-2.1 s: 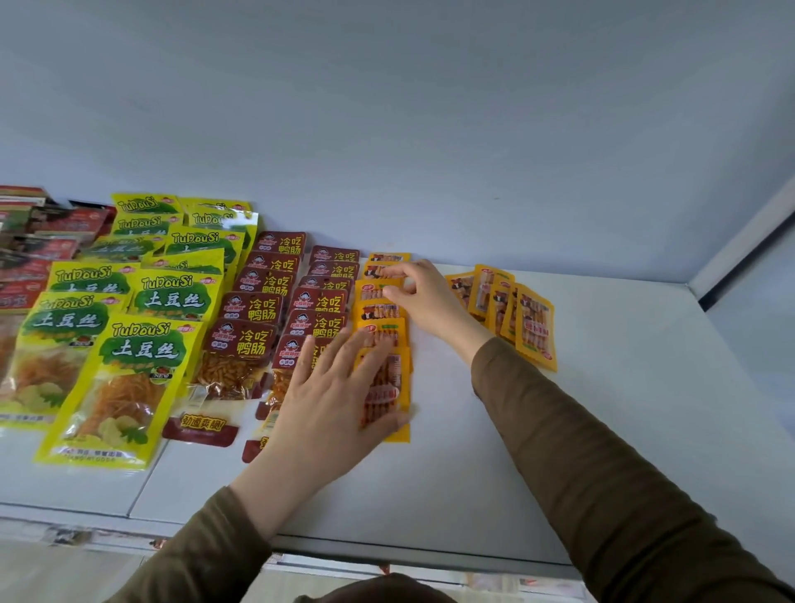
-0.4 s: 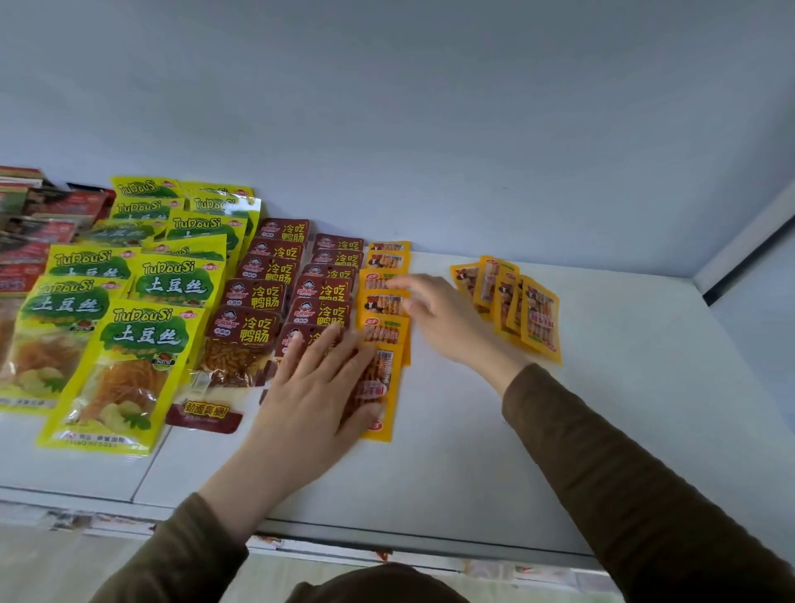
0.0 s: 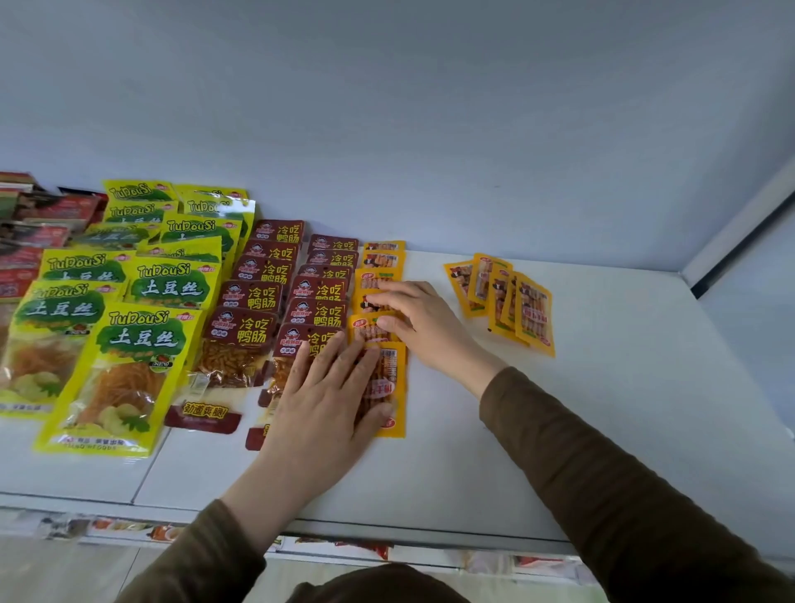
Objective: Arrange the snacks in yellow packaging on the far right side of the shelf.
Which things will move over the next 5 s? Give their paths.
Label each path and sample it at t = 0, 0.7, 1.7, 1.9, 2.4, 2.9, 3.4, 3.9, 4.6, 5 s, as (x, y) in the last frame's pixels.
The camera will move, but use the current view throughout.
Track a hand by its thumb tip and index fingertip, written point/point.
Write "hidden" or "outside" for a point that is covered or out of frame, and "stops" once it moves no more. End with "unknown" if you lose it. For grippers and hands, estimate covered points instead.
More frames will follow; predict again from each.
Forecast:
yellow snack packet: (533, 313) (534, 323) (534, 353) (534, 355) (521, 359) (489, 375) (474, 360) (467, 357) (463, 366) (462, 376)
yellow snack packet: (511, 303) (511, 311) (521, 335) (521, 336) (507, 339) (493, 334) (485, 328) (478, 328) (476, 335) (471, 342)
yellow snack packet: (498, 295) (499, 302) hidden hidden (502, 318) (488, 320) (479, 310) (468, 304) (459, 299) (467, 297)
yellow snack packet: (483, 279) (482, 281) (483, 280) (481, 279) (470, 282) (447, 277) (446, 274) (453, 271) stops
yellow snack packet: (461, 281) (461, 281) (461, 281) (461, 281) (461, 281) (445, 249) (442, 245) (439, 257) stops
left hand: (391, 398)/(375, 346) (499, 358)/(483, 300) (539, 371)/(521, 314) (541, 372)/(522, 313) (528, 377)/(508, 318) (503, 394)/(474, 337) (504, 370)/(483, 315) (496, 363)/(473, 309) (500, 385)/(476, 327) (494, 389)/(470, 334)
right hand: (381, 315)/(370, 295) (504, 277)/(505, 263) (502, 258)/(494, 244) (478, 256)/(479, 256) (472, 254)/(468, 261) (440, 251)/(458, 237) (439, 253)/(454, 236) (451, 279)/(460, 282) (453, 273)/(453, 274) (454, 310)/(448, 264)

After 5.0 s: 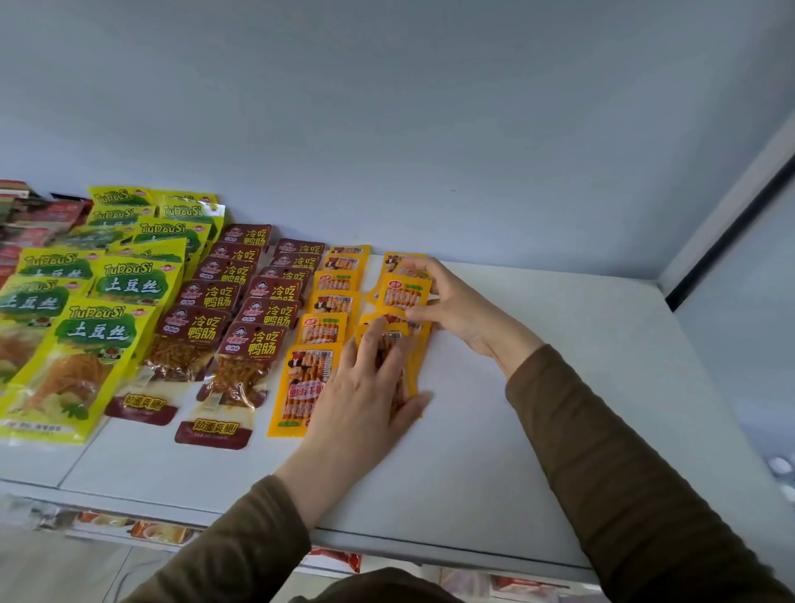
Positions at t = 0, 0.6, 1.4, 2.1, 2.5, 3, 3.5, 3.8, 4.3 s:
yellow snack packet: (389, 375) (386, 378) (393, 387) (380, 382) (379, 393) (375, 407) (373, 411) (376, 412) (379, 399)
yellow snack packet: (402, 297) (399, 303) (402, 306) (397, 300) (395, 310) (392, 313) (392, 316) (392, 316) (386, 312)
yellow snack packet: (400, 269) (400, 269) (400, 269) (407, 275) (405, 279) (401, 281) (397, 280) (396, 284) (385, 280)
yellow snack packet: (402, 260) (402, 260) (402, 260) (402, 260) (402, 260) (402, 260) (401, 259) (400, 259) (386, 256)
left hand: (431, 391)/(412, 336) (430, 394)/(412, 343) (427, 395)/(411, 342) (393, 389)/(408, 344) (397, 401)/(410, 351) (401, 409)/(400, 352) (415, 401)/(416, 348) (418, 400)/(415, 346) (416, 382)/(418, 335)
right hand: (404, 312)/(400, 267) (406, 297)/(392, 277) (390, 321)/(392, 284) (395, 303)/(392, 278) (389, 304)/(387, 297) (381, 324)/(403, 291) (428, 266)/(416, 255) (424, 271)/(414, 264) (380, 280)/(372, 263)

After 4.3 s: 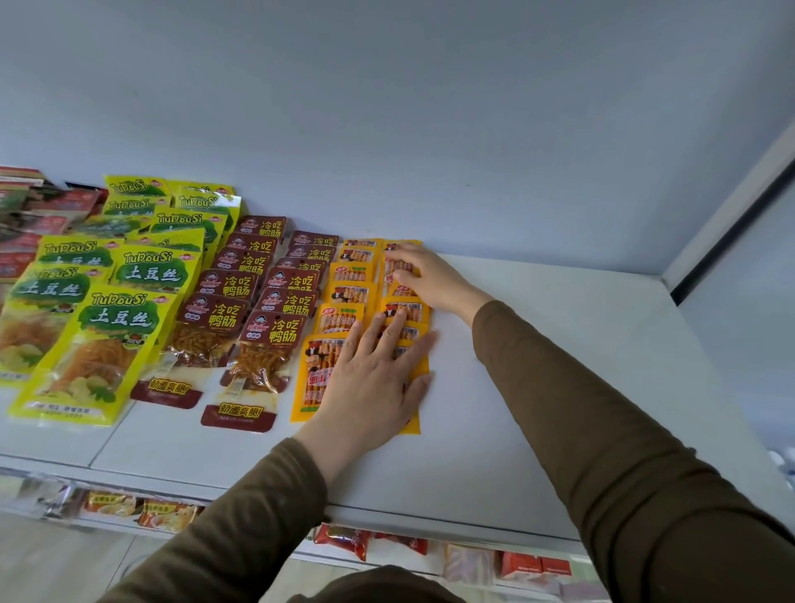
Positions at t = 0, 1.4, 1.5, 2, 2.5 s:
yellow snack packet: (397, 385) (394, 395) (395, 395) (387, 398) (387, 400)
left hand: (435, 369)/(435, 325) (404, 379)/(369, 317) (404, 373)/(368, 309) (351, 331)/(341, 291) (349, 359)/(354, 319)
right hand: (395, 272)/(386, 255) (426, 301)/(420, 289) (434, 298)/(429, 284) (444, 285)/(438, 269) (368, 348)/(375, 315)

